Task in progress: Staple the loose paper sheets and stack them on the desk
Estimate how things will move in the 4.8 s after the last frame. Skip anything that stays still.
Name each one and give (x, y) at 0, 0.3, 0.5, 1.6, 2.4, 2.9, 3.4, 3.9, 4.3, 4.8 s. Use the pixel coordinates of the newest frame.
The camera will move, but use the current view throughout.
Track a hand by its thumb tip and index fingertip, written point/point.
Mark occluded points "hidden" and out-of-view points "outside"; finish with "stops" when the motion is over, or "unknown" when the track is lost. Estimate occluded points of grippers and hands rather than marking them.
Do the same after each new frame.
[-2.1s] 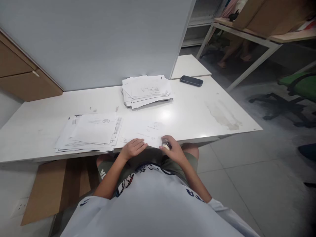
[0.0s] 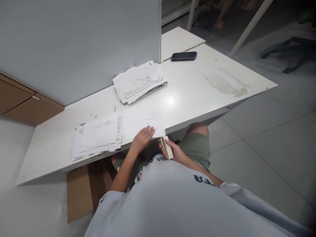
cream stapler: (167, 147) (166, 146) (165, 145) (166, 141) (195, 137) (157, 150) (156, 150) (166, 123) (164, 124) (184, 130)
set of white paper sheets: (144, 125) (144, 126) (145, 126) (146, 124) (134, 76) (134, 81) stops
white printed paper sheet: (100, 132) (100, 132) (100, 132) (100, 132) (100, 132) (105, 135) (129, 134) (145, 122) (149, 124) (159, 117)
white paper sheet: hidden hidden hidden hidden hidden hidden (109, 132) (136, 133) (157, 134) (162, 122)
left hand: (149, 136)/(155, 131) (153, 138)/(160, 132) (154, 139)/(161, 132) (145, 137)/(153, 126) (134, 85)/(131, 77) (140, 149)/(129, 140) (124, 141)/(115, 134) (134, 144)/(122, 134) (147, 141)/(153, 133) (159, 132)/(163, 128)
right hand: (165, 140)/(161, 141) (163, 138)/(160, 139) (163, 137)/(160, 139) (164, 133)/(161, 139) (199, 128)/(188, 131) (155, 136)/(153, 143) (151, 140)/(149, 144) (157, 126)/(161, 122) (157, 127)/(165, 127) (175, 131)/(180, 131)

